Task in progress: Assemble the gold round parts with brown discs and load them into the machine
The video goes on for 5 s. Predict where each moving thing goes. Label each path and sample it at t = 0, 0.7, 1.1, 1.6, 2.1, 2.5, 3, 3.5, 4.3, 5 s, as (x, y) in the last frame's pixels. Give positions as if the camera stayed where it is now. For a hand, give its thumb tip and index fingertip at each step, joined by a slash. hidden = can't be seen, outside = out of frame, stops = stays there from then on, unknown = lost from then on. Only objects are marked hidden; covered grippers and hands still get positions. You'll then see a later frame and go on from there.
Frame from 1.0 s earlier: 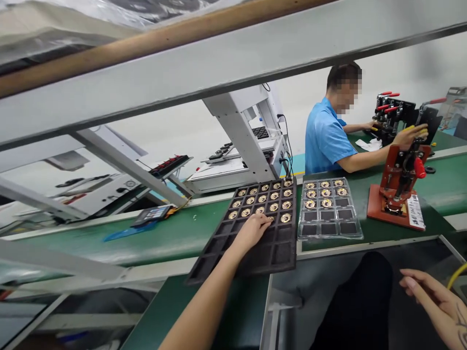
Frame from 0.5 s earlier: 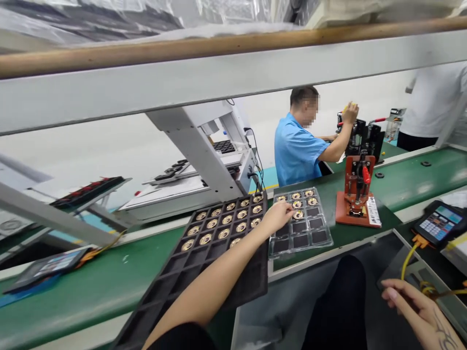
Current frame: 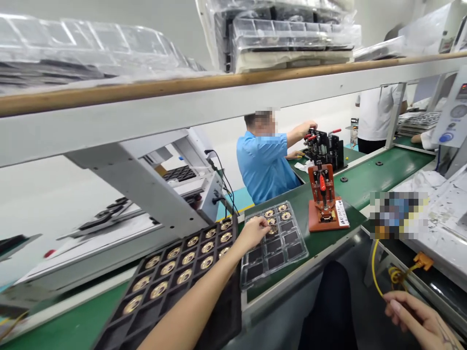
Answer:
gold round watch case: (271, 229) (444, 281) outside hidden hidden outside outside outside outside hidden
left hand: (271, 228)/(267, 229) (427, 280)/(440, 286) outside outside outside outside outside outside outside outside
right hand: (392, 304)/(383, 302) (425, 290)/(425, 263) outside unknown

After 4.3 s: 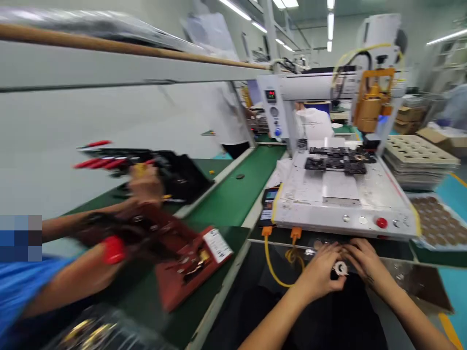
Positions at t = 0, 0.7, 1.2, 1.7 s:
gold round watch case: (341, 268) (338, 260) (335, 255) (342, 252)
left hand: (344, 280)/(349, 260) (347, 283)/(346, 273) (335, 266)/(339, 251) (341, 260)/(346, 249)

